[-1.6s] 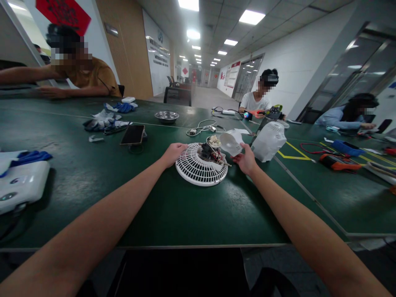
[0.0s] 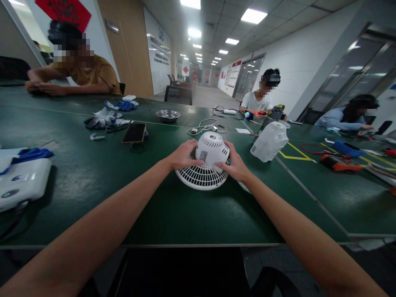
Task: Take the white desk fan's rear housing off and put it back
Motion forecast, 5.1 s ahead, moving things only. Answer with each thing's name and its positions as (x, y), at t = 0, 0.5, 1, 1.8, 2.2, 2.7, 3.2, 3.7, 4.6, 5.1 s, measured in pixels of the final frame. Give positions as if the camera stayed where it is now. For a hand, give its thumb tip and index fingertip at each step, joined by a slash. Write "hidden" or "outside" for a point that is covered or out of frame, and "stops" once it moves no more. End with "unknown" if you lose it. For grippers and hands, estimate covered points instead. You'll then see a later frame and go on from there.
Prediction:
white round fan grille with motor: (202, 169) (200, 171) (200, 172) (200, 172) (200, 172) (206, 166) (205, 167) (206, 166) (205, 158) (209, 151)
white vented rear motor housing: (212, 150) (212, 151) (211, 152) (211, 152) (212, 152) (212, 152) (212, 152) (211, 152) (222, 142) (234, 145)
left hand: (204, 163)/(205, 149) (205, 163)/(204, 151) (204, 164)/(204, 150) (204, 163)/(206, 148) (204, 164)/(204, 149) (205, 169)/(206, 132) (208, 169)/(209, 134) (207, 169)/(208, 135) (182, 135)/(190, 139) (198, 147)/(196, 148)
right hand: (216, 164)/(221, 142) (214, 163)/(219, 142) (214, 164)/(218, 141) (213, 164)/(218, 141) (213, 164)/(219, 141) (218, 167)/(221, 139) (218, 169)/(218, 140) (218, 170)/(218, 141) (223, 156)/(232, 136) (227, 148)/(216, 153)

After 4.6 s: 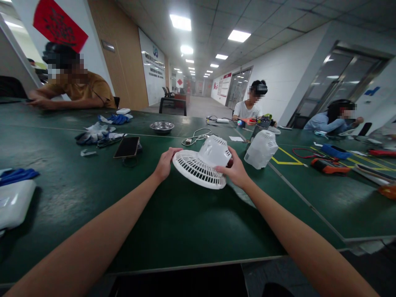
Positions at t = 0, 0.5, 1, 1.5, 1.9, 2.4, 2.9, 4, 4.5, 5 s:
white round fan grille with motor: (199, 169) (202, 161) (198, 161) (196, 158) stops
white vented rear motor housing: (215, 152) (227, 154) (236, 156) (236, 158) (236, 158) hidden hidden (268, 133) (230, 154) (231, 154)
large white plastic fan base: (261, 149) (261, 149) (261, 149) (263, 149) (261, 146) (244, 144) (258, 143) (258, 152) stops
left hand: (174, 147)/(184, 151) (191, 159)/(189, 159) (188, 159)/(185, 159) (185, 159)/(183, 157) stops
right hand: (216, 167)/(224, 146) (219, 158)/(210, 164) (235, 164)/(239, 149) (259, 155)/(280, 147) (253, 157)/(268, 153) (238, 153)/(252, 148) (250, 152)/(265, 147) (261, 145)/(281, 138) (228, 161)/(237, 152) (230, 158)/(238, 150)

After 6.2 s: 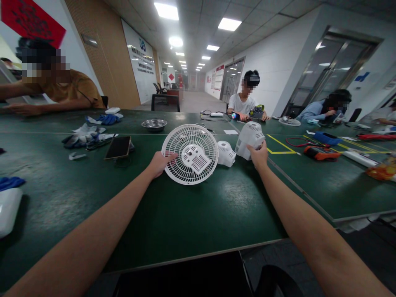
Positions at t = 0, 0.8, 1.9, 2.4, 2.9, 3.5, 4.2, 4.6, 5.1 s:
white round fan grille with motor: (190, 154) (190, 154) (191, 154) (191, 150) (188, 167) (190, 170) stops
white vented rear motor housing: (226, 153) (226, 153) (226, 153) (226, 153) (226, 153) (220, 149) (218, 147) (209, 142) (196, 154)
left hand: (178, 155)/(177, 153) (178, 155)/(177, 153) (178, 154)/(177, 154) (172, 145)/(177, 153) (166, 143)/(176, 155) (174, 151)/(176, 156) (176, 151)/(174, 155) (175, 152)/(175, 154) (183, 153)/(185, 150)
right hand: (248, 145)/(259, 138) (250, 141)/(263, 131) (208, 154)/(203, 160) (209, 152)/(206, 152) (205, 167)/(212, 150) (222, 154)/(228, 140) (227, 145)/(226, 145) (219, 145)/(218, 141) (202, 164)/(206, 143)

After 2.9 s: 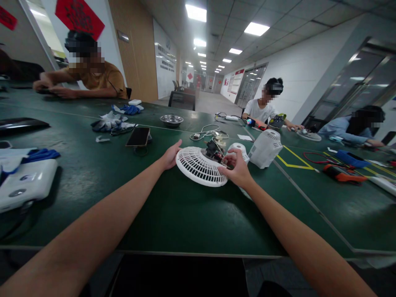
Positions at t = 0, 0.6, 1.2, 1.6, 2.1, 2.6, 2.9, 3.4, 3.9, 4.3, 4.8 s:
white round fan grille with motor: (202, 166) (201, 169) (201, 169) (202, 170) (203, 171) (201, 174) (202, 174) (202, 175) (202, 175) (202, 175) (205, 173)
white vented rear motor housing: (238, 153) (236, 153) (234, 152) (227, 144) (214, 154) (213, 154) (212, 154) stops
left hand: (184, 140)/(191, 153) (190, 148)/(190, 153) (191, 149)/(189, 152) (190, 149)/(189, 151) (199, 152)/(201, 149) (204, 168)/(203, 156) (204, 168)/(203, 155) (205, 167)/(202, 155) (204, 167)/(202, 153) (204, 166)/(202, 154) (204, 166)/(206, 144)
right hand: (219, 168)/(228, 153) (236, 159)/(244, 146) (242, 150)/(240, 150) (236, 149)/(234, 145) (217, 165)/(224, 145) (217, 166)/(222, 145) (214, 169)/(221, 145) (215, 168)/(220, 145) (214, 168)/(219, 145) (215, 169)/(220, 146) (219, 171)/(222, 146)

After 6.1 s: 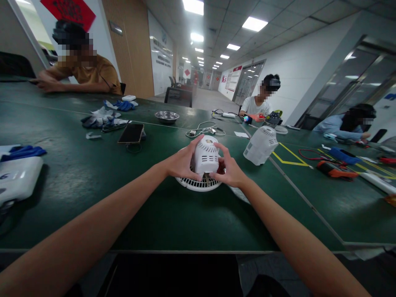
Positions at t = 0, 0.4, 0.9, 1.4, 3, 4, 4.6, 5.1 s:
white round fan grille with motor: (199, 172) (200, 171) (201, 167) (200, 165) (208, 154) (200, 149) stops
white vented rear motor housing: (206, 156) (206, 156) (209, 153) (212, 150) (233, 151) (236, 155) (236, 155) hidden
large white plastic fan base: (260, 145) (260, 145) (260, 145) (260, 145) (260, 145) (261, 145) (256, 134) (258, 138)
left hand: (200, 180)/(204, 134) (202, 179)/(203, 138) (201, 164)/(200, 136) (184, 143)/(183, 154) (194, 151)/(192, 150) (188, 149)/(185, 148) stops
right hand: (210, 175)/(214, 146) (208, 174)/(215, 144) (217, 166)/(220, 141) (214, 166)/(223, 141) (228, 156)/(237, 143) (253, 157)/(268, 151) (244, 147)/(263, 141) (249, 148)/(266, 144)

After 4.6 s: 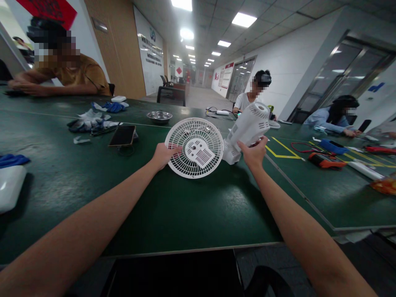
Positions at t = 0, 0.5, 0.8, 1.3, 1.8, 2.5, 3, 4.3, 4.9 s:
white vented rear motor housing: (231, 153) hidden hidden hidden (261, 123) (228, 150) (228, 154) (228, 154) (230, 148)
large white plastic fan base: (249, 130) (251, 133) (256, 138) (256, 138) (252, 143) (254, 142) (254, 142) (256, 140) (256, 140)
right hand: (238, 143)/(256, 136) (243, 143)/(259, 139) (251, 146)/(265, 142) (256, 140)/(270, 136) (253, 139)/(273, 129) (223, 158)/(233, 153) (252, 145)/(269, 138) (238, 144)/(246, 135) (228, 156)/(235, 141)

